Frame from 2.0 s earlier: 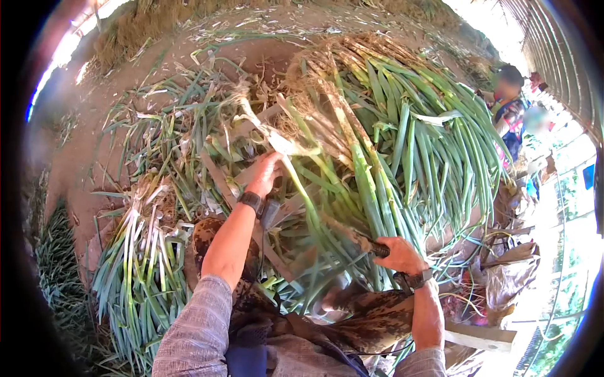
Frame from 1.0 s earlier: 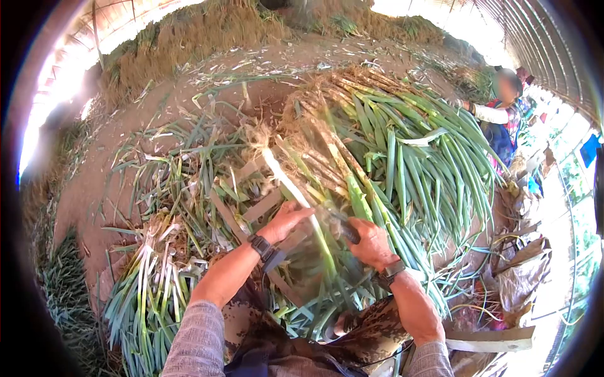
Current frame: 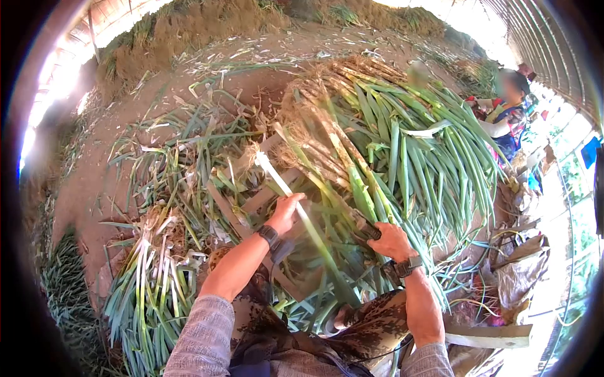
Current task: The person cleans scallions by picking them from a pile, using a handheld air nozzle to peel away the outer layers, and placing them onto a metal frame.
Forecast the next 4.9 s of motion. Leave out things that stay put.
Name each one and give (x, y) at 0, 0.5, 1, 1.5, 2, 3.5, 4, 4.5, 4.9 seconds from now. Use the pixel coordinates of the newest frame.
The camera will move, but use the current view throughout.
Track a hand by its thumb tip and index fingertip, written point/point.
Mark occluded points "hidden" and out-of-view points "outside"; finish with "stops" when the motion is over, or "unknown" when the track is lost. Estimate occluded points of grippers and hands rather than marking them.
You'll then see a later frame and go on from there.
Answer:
handheld air nozzle: (363, 225) (358, 223) (362, 221) (348, 224) (337, 236) (340, 239) (344, 237) (355, 229) (351, 232)
slender scallion: (310, 226) (319, 223) (321, 212) (292, 211) (272, 208) (274, 210) (273, 218) (243, 214) (74, 230)
slender scallion: (319, 181) (325, 181) (331, 182) (290, 203) (266, 201) (275, 202) (274, 206) (242, 200) (76, 222)
left hand: (301, 191)/(303, 194) (311, 178)/(313, 179) (307, 168)/(314, 166) (273, 169)/(282, 167) (246, 163)/(255, 166) (241, 158)/(242, 158) (236, 163)/(237, 167) (183, 157)/(190, 164) (45, 155)/(50, 166)
right hand: (371, 239)/(375, 230) (368, 237)/(371, 226) (366, 232)/(368, 217) (352, 236)/(353, 219) (347, 247)/(347, 231) (351, 250)/(349, 232) (354, 252)/(354, 232) (365, 246)/(365, 230) (361, 248)/(360, 231)

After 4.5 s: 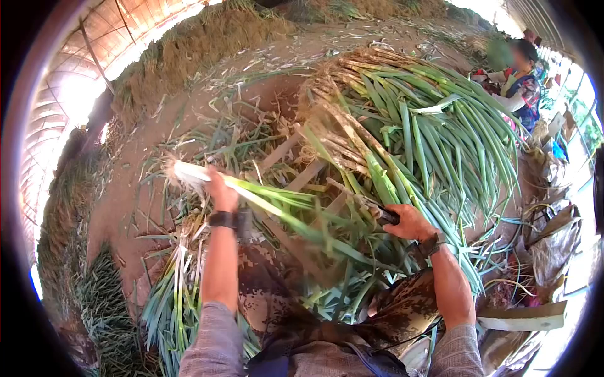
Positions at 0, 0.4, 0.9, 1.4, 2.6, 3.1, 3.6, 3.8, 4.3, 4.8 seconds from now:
handheld air nozzle: (375, 209) (372, 213) (397, 197) (419, 208) (400, 213) (400, 224) (388, 225) (385, 216) (369, 205) (363, 193)
slender scallion: (269, 207) (111, 235) hidden hidden hidden hidden hidden hidden hidden hidden
slender scallion: (264, 191) (112, 226) hidden hidden hidden hidden hidden hidden hidden hidden
thick scallion: (378, 176) (378, 176) (378, 176) (375, 176) (356, 196) (338, 221) (347, 189) (347, 194) (342, 201) (345, 210)
left hand: (209, 162)/(216, 167) (79, 173)/(84, 182) (217, 217)/(217, 217) (372, 167)/(372, 153) (352, 171)/(346, 172) (336, 201)/(341, 205) (333, 179)/(344, 178) (332, 177)/(340, 174) (328, 177)/(330, 175) (337, 195)/(340, 194)
right hand: (386, 225)/(385, 209) (383, 228)/(382, 212) (403, 212)/(407, 202) (417, 220)/(424, 215) (408, 227)/(409, 220) (410, 235)/(410, 228) (397, 233)/(399, 221) (392, 226)/(394, 214) (372, 214)/(375, 200) (366, 205)/(368, 191)

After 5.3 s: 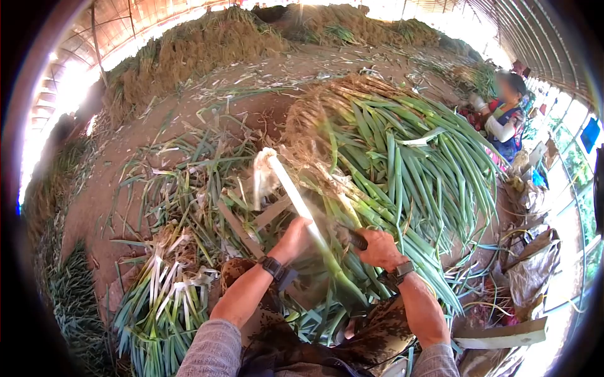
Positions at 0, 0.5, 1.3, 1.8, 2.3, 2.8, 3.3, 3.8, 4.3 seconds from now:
handheld air nozzle: (347, 235) (350, 243) (400, 254) (397, 260) (397, 258) (385, 258) (378, 245) (374, 238) (364, 243)
thick scallion: (323, 247) (312, 247) (112, 238) hidden hidden hidden hidden hidden hidden
long leafy scallion: hidden (356, 216) (356, 216) (356, 216) (359, 240) (348, 226) (351, 228) (357, 248) (351, 248)
left hand: (309, 216)/(314, 219) (294, 210)/(294, 212) (116, 207)/(108, 191) (328, 220)/(322, 223) (350, 207)/(341, 213) (330, 202)/(337, 202) (335, 210)/(342, 214) (348, 231)/(350, 234) (336, 224)/(332, 209)
right hand: (355, 244)/(357, 230) (356, 253)/(357, 239) (413, 273)/(416, 262) (406, 275)/(408, 264) (406, 274)/(409, 262) (395, 269)/(397, 258) (383, 254)/(387, 244) (377, 248)/(381, 237) (378, 257)/(379, 248)

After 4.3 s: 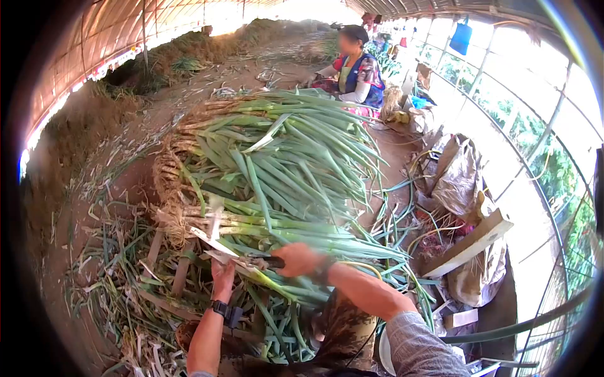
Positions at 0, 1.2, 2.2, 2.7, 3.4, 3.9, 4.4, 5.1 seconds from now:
handheld air nozzle: (259, 262) (259, 260) (275, 259) (276, 255) (271, 242) (264, 248) (272, 277) (257, 282)
long leafy scallion: (253, 271) (242, 283) (198, 298) hidden hidden hidden hidden hidden
thin scallion: hidden hidden hidden hidden (219, 244) (220, 245) (221, 291) (202, 278)
left hand: (231, 257)/(222, 245) (213, 248)/(214, 246) (160, 262)/(169, 269) unknown
right hand: (279, 267)/(276, 258) (272, 264)/(265, 253) (290, 266)/(289, 257) (288, 266)/(287, 255) (276, 253)/(282, 244) (271, 256)/(273, 249) (285, 281)/(279, 269) (272, 283)/(263, 271)

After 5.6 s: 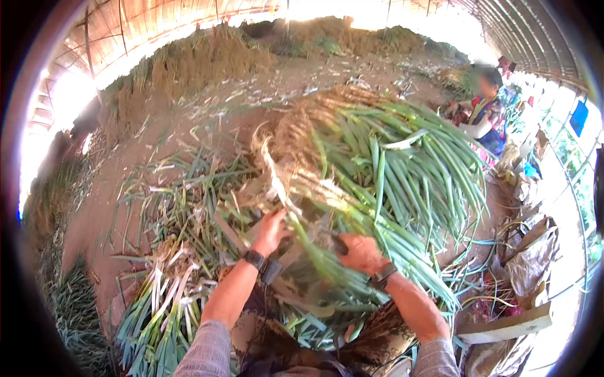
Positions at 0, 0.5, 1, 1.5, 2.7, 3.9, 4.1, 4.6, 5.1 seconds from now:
handheld air nozzle: (329, 240) (332, 232) (326, 219) (326, 216) (326, 241) (366, 251) (360, 264) (354, 268) (354, 267)
thin scallion: (296, 224) (299, 226) (301, 233) (300, 234) (307, 245) (150, 279) hidden hidden hidden
left hand: (283, 206)/(290, 206) (286, 199)/(288, 198) (284, 198)/(288, 191) (280, 194)/(289, 193) (300, 223)/(302, 222) (153, 223)/(151, 221) (226, 213)/(225, 217) (290, 235)/(290, 232) (307, 248)/(309, 252)
right hand: (339, 248)/(340, 239) (337, 241)/(338, 230) (327, 229)/(332, 213) (327, 226)/(332, 210) (340, 249)/(340, 234) (371, 256)/(372, 245) (371, 275)/(371, 262) (366, 274)/(365, 263) (366, 275)/(365, 268)

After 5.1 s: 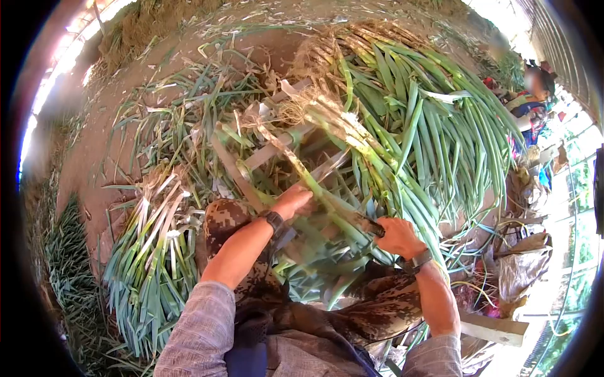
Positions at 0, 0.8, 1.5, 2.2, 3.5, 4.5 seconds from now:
handheld air nozzle: (364, 223) (362, 212) (360, 202) (366, 196) (345, 168) (346, 180)
scallion with bushy roots: (313, 186) (312, 167) (315, 170) (325, 174) (320, 180) (315, 190)
left hand: (313, 189)/(314, 193) (310, 164)/(311, 159) (306, 160)/(317, 162) (310, 155)/(321, 158) (299, 130)/(313, 155) (275, 127)/(298, 146)
right hand: (376, 236)/(376, 227) (375, 223)/(375, 213) (368, 212)/(371, 203) (371, 205)/(374, 189) (350, 180)/(355, 160) (349, 195)/(351, 179)

